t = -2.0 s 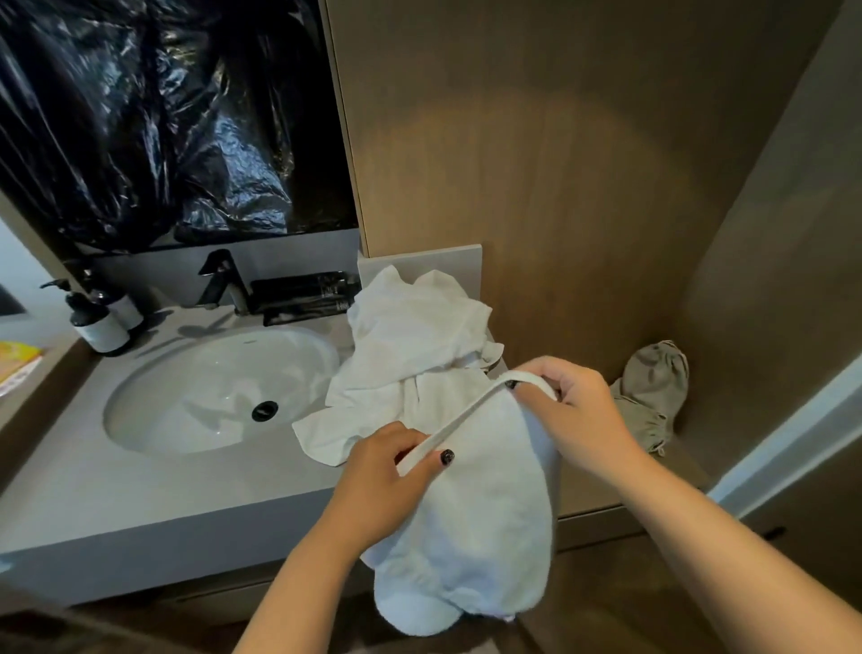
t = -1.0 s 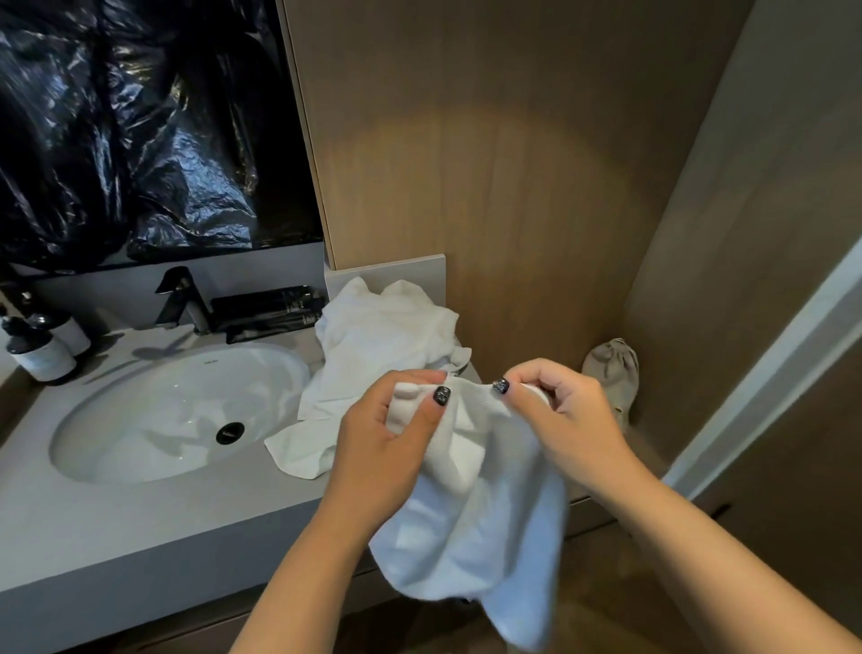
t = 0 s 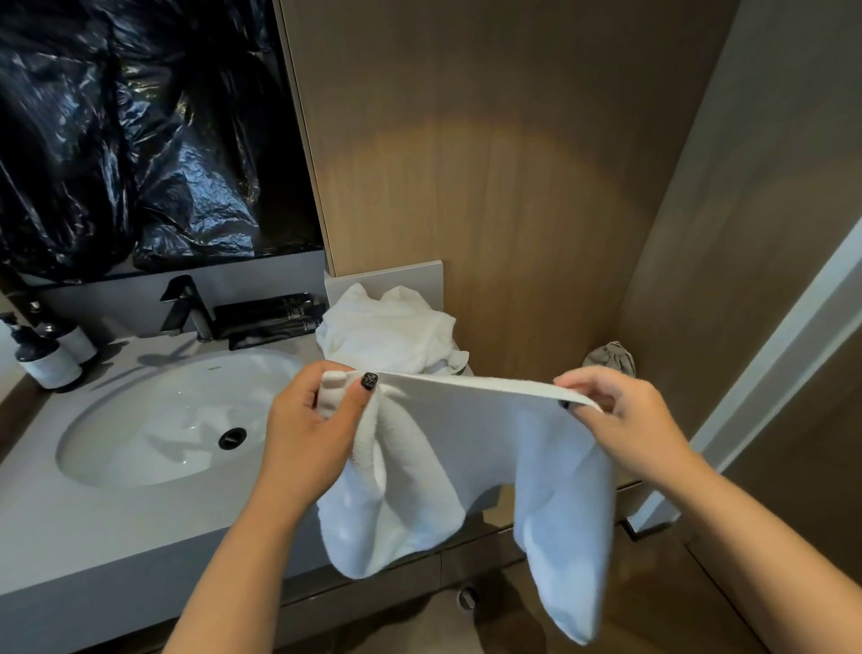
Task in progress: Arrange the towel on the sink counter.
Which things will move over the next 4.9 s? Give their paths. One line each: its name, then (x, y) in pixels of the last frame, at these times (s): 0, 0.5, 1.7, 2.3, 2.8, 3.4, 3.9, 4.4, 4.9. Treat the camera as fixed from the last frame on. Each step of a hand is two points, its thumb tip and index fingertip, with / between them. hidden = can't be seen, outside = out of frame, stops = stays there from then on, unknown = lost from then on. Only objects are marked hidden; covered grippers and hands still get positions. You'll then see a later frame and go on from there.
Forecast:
white hand towel: (465, 456) (531, 500) (486, 488) (504, 466) (473, 516) (470, 463) (475, 524) (454, 527) (481, 524)
left hand: (369, 377)/(363, 389) (491, 404)/(489, 396) (413, 375)/(413, 384) (478, 413)/(479, 408) (454, 408)/(455, 412) (381, 380)/(378, 379) (421, 399)/(419, 390) (449, 409)/(454, 388) (475, 406)/(469, 363)
right hand: (570, 402)/(553, 391) (521, 367)/(509, 368) (560, 404)/(538, 394) (520, 367)/(504, 371) (509, 405)/(489, 392) (571, 378)/(550, 370) (498, 444)/(480, 421) (476, 414)/(477, 415) (481, 376)/(485, 376)

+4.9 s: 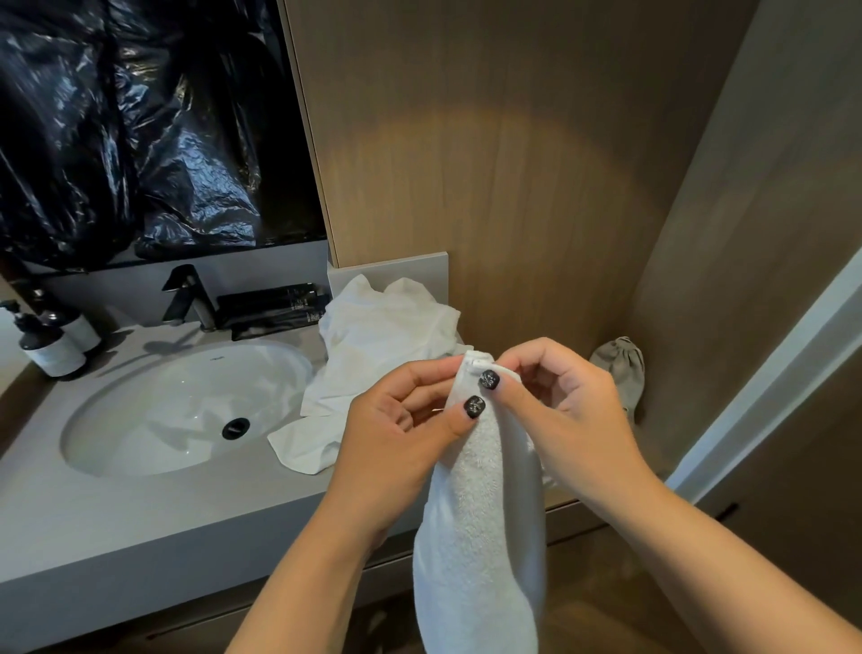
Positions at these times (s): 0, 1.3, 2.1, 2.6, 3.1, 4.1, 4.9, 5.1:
white hand towel: (480, 533) (489, 396) (502, 403) (464, 434) (439, 447) (407, 396) stops
left hand: (476, 408)/(471, 362) (480, 286)/(444, 327) (367, 349)/(329, 376) (327, 374)/(321, 387) (290, 389)/(281, 405) (322, 336)/(304, 318) (348, 357)/(325, 336) (371, 374)/(355, 349)
right hand: (484, 377)/(487, 377) (487, 152)/(465, 149) (644, 220)/(632, 212) (616, 329)/(601, 312) (548, 348)/(549, 335) (436, 296)/(442, 270) (429, 324)/(441, 303) (394, 365)/(391, 335)

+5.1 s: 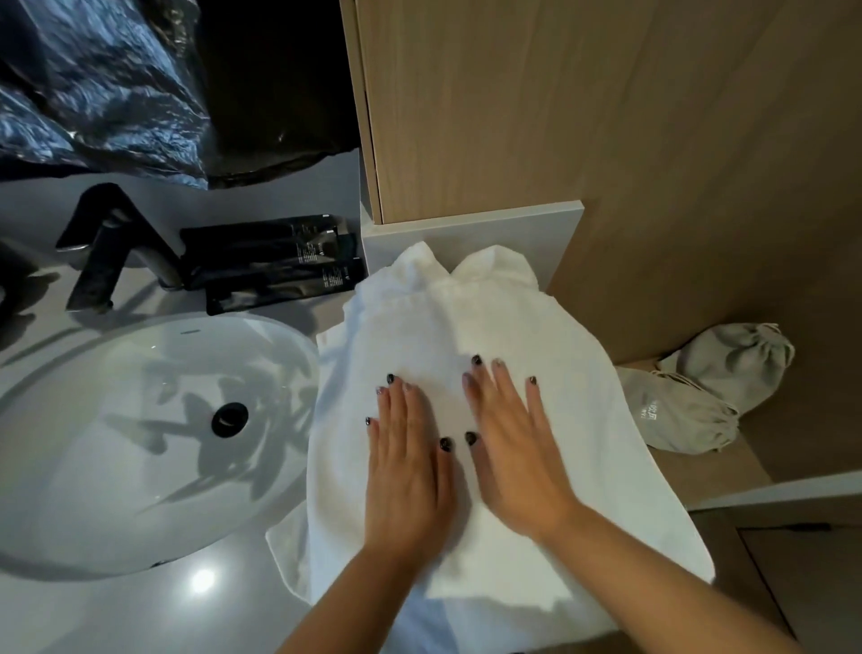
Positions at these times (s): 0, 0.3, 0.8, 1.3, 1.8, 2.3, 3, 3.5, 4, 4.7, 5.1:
white hand towel: (485, 458) (485, 458) (485, 458) (485, 458) (485, 458) (485, 458) (477, 458) (475, 463) (480, 483) (475, 497) (524, 532)
left hand: (437, 444)/(408, 387) (429, 465)/(400, 407) (420, 530)/(400, 468) (385, 584)/(345, 522) outside outside/(377, 646) outside outside outside/(269, 650) outside outside
right hand: (477, 431)/(473, 370) (480, 445)/(483, 383) (478, 520)/(475, 452) (521, 565)/(517, 482) outside/(577, 626) outside (464, 640)/(475, 602) (638, 586)/(648, 574) (730, 640)/(728, 603) outside outside

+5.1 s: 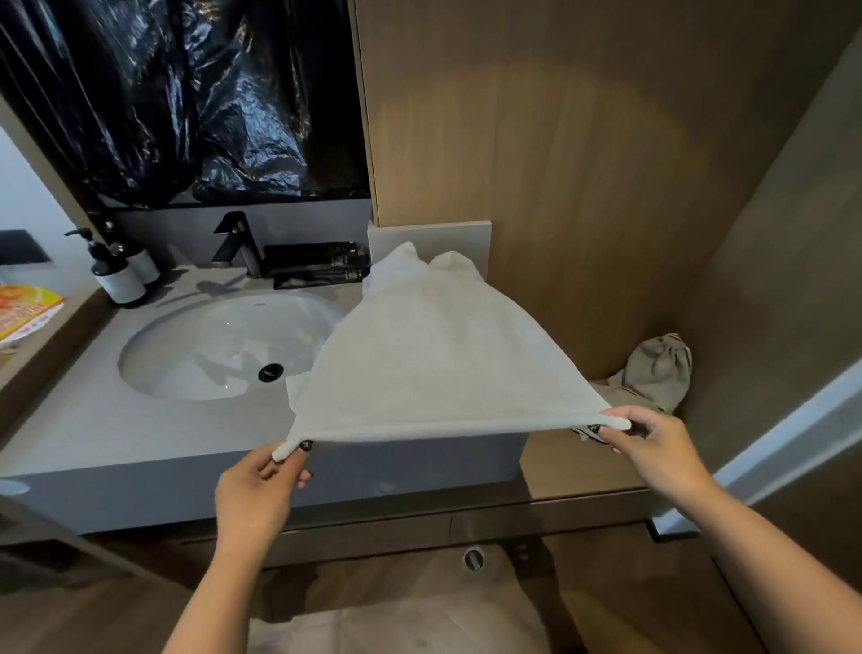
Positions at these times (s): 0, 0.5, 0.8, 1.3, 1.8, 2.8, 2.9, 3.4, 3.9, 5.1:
white hand towel: (438, 364) (439, 364) (443, 365) (440, 362) (435, 378) (456, 339) (468, 349) (453, 418) (403, 420) (424, 400)
left hand: (302, 444)/(306, 444) (317, 393)/(315, 385) (325, 321)/(334, 324) (337, 321)/(342, 327) (343, 319)/(355, 325) (313, 290)/(313, 292) (316, 307)/(320, 303) (312, 393)/(311, 390) (287, 370)/(277, 374) (312, 334)/(297, 332)
right hand: (596, 429)/(594, 420) (599, 380)/(597, 374) (578, 323)/(579, 312) (509, 269)/(512, 279) (488, 300)/(481, 304) (610, 284)/(608, 278) (640, 292)/(634, 284) (607, 357)/(609, 355) (513, 363)/(519, 351) (515, 323)/(524, 319)

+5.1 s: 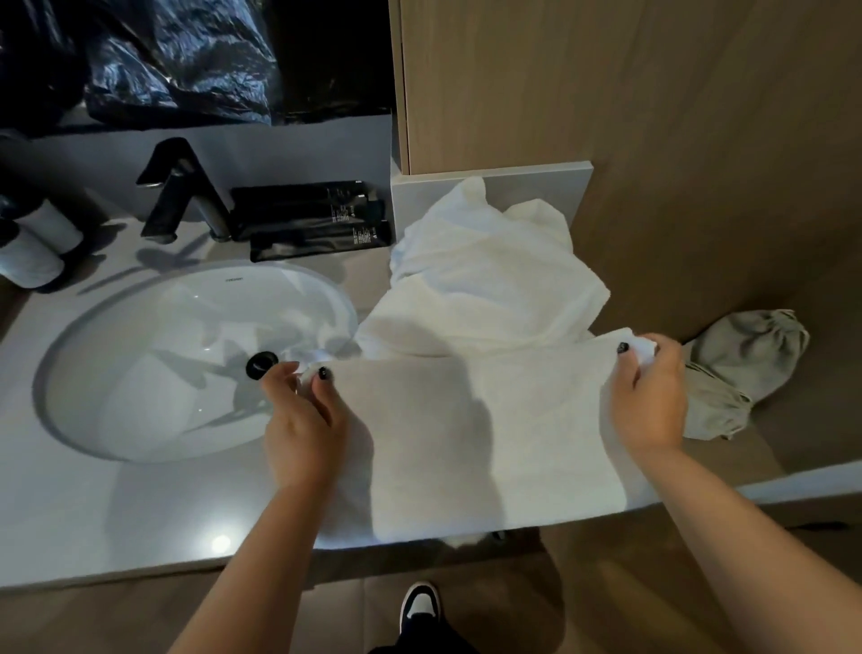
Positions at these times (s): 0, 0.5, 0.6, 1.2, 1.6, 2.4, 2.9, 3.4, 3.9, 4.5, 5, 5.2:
white hand towel: (478, 442) (465, 464) (465, 464) (465, 464) (465, 464) (465, 464) (465, 464) (464, 472) (462, 486) (451, 477) stops
left hand: (314, 375)/(289, 368) (374, 453)/(342, 409) (412, 474)/(391, 419) (394, 493)/(365, 430) (406, 527)/(382, 453) (444, 553)/(447, 484) (401, 608)/(437, 512) (305, 575)/(338, 525) (270, 523)/(283, 526) (286, 478)/(270, 496) (302, 490)/(274, 444) (395, 476)/(404, 430)
right hand: (632, 350)/(642, 339) (497, 435)/(495, 379) (451, 480)/(441, 421) (501, 459)/(533, 385) (511, 521)/(513, 430) (526, 535)/(496, 471) (531, 538)/(497, 475) (636, 542)/(586, 493) (640, 482)/(640, 472) (608, 435)/(628, 439) (613, 458)/(627, 448) (614, 457)/(629, 458)

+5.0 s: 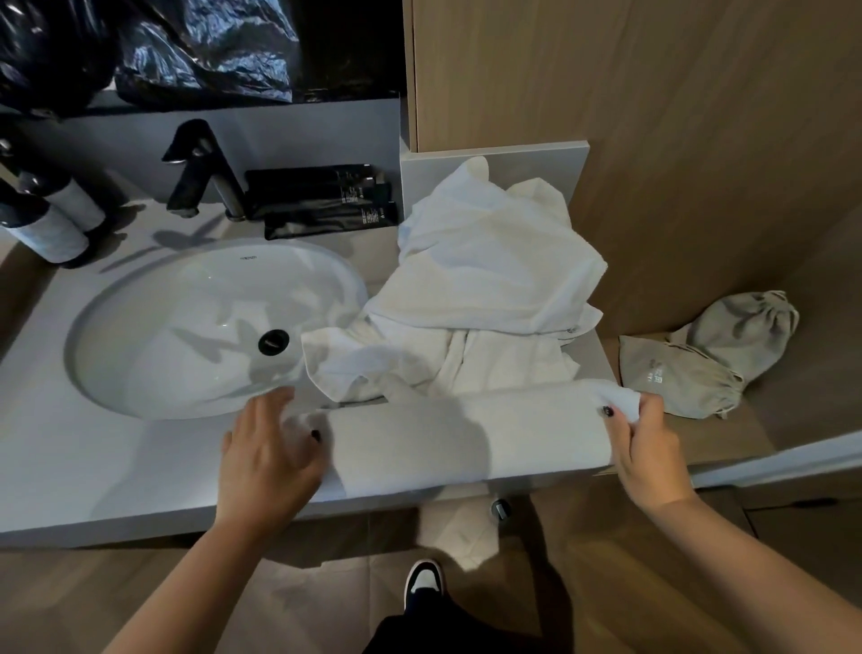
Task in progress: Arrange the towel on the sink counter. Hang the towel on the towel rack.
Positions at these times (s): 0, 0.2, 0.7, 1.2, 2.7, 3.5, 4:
white hand towel: (458, 437) (457, 437) (459, 434) (459, 434) (580, 440) hidden hidden
left hand: (319, 441)/(293, 398) (406, 424)/(414, 385) (431, 415)/(438, 386) (408, 442)/(403, 386) (612, 415)/(564, 312) unknown
right hand: (607, 413)/(620, 405) (607, 411)/(621, 412) (533, 414)/(530, 376) (505, 448)/(526, 385) (717, 407)/(745, 351) unknown

